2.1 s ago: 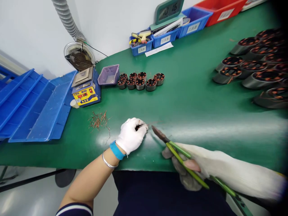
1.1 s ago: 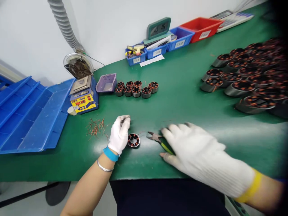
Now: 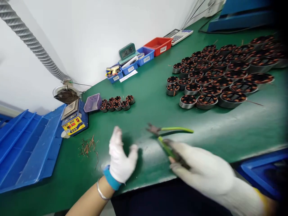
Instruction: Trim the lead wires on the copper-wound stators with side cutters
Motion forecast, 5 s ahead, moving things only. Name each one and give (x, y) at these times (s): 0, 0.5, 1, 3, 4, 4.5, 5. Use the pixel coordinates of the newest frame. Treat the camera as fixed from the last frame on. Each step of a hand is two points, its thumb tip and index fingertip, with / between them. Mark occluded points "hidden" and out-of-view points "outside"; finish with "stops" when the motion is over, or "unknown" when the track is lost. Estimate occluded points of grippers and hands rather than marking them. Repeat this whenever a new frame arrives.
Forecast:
green-handled side cutters: (164, 137) (176, 129) (189, 120) stops
copper-wound stator: (130, 100) (130, 100) (130, 100) (130, 100) (134, 148) (135, 151) (136, 150)
left hand: (134, 146)/(122, 130) (160, 132)/(138, 116) (125, 136)/(112, 127) (127, 134)/(116, 125) (138, 151)/(118, 127) (139, 153)/(119, 127) (138, 154)/(119, 127)

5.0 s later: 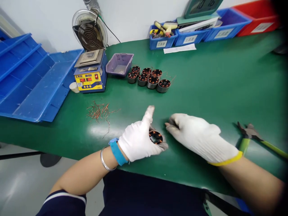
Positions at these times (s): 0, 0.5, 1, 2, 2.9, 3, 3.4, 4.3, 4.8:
copper-wound stator: (155, 138) (154, 138) (151, 136) (145, 141) (144, 134) (146, 134) (146, 134) (152, 134) (153, 135)
left hand: (166, 146)/(150, 105) (166, 146)/(148, 106) (160, 146)/(150, 107) (155, 157)/(150, 106) (153, 144)/(149, 104) (155, 142)/(148, 103) (150, 143)/(148, 105) (153, 135)/(154, 132) (153, 136)/(152, 134)
right hand: (170, 124)/(172, 127) (159, 129)/(158, 133) unknown

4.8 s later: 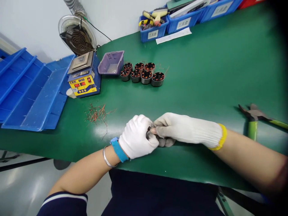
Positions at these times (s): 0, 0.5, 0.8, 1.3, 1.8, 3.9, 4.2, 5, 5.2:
green-handled side cutters: (259, 121) (259, 121) (259, 121) (259, 121) (259, 121) hidden (164, 141) (157, 139) (153, 136)
copper-wound stator: (150, 132) (145, 130) (152, 122) (154, 135) (161, 143) (139, 122) (140, 123) (133, 126) (130, 127)
left hand: (150, 134)/(149, 131) (153, 134)/(150, 113) (157, 132)/(151, 115) (151, 122)/(154, 135) (168, 164)/(159, 136) (144, 121)/(143, 124) (143, 122)/(142, 126) (139, 130)/(135, 118) (140, 139)/(130, 117)
right hand: (147, 137)/(156, 141) (153, 130)/(162, 139) (158, 129)/(166, 136) (163, 132)/(174, 145) (168, 134)/(180, 146) unknown

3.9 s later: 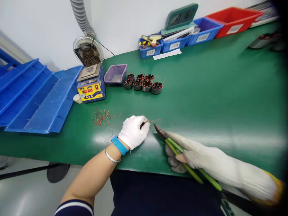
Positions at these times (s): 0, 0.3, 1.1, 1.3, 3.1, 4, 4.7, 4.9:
green-handled side cutters: hidden (167, 141) (161, 139) (157, 138) (243, 122) (239, 119) stops
copper-wound stator: (143, 125) (144, 126) (138, 129) (135, 129) outside hidden hidden hidden
copper-wound stator: (157, 88) (157, 88) (157, 88) (157, 88) (157, 88) (156, 130) (157, 132) (158, 133)
left hand: (148, 123)/(147, 126) (147, 124)/(146, 128) (144, 132)/(139, 121) (145, 140)/(135, 120) (183, 127)/(159, 106) (163, 138)/(152, 106) (167, 136)/(143, 104) (166, 139)/(149, 104)

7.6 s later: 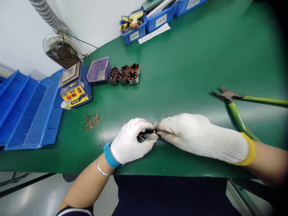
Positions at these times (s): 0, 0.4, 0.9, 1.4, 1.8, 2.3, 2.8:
copper-wound stator: (146, 134) (152, 135) (153, 134) (150, 131) (150, 128) (152, 131) (155, 141)
left hand: (154, 138)/(155, 130) (151, 136)/(154, 133) (153, 135)/(153, 132) (151, 131)/(144, 112) (157, 151)/(148, 131) (156, 140)/(156, 130) (146, 128)/(162, 146)
right hand: (161, 131)/(161, 134) (174, 129)/(171, 134) (151, 137)/(162, 141) (158, 132)/(166, 139) (158, 135)/(166, 143) (158, 138)/(172, 148) (159, 140)/(177, 151)

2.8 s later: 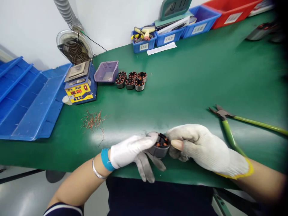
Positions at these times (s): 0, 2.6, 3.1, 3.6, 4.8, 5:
green-handled side cutters: (231, 121) (179, 152) (167, 147) (165, 148) (195, 158) (195, 158)
copper-wound stator: (159, 145) (136, 129) (138, 129) (139, 130) (124, 131) (125, 133)
left hand: (153, 132)/(163, 151) (145, 128)/(143, 131) (146, 129)/(144, 133) (146, 129)/(145, 132) (122, 106)/(123, 106) (113, 104)/(123, 101)
right hand: (165, 145)/(179, 157) (181, 159)/(161, 134) (164, 156)/(151, 142) (161, 153)/(153, 145) (134, 134)/(135, 123) (123, 142)/(122, 126)

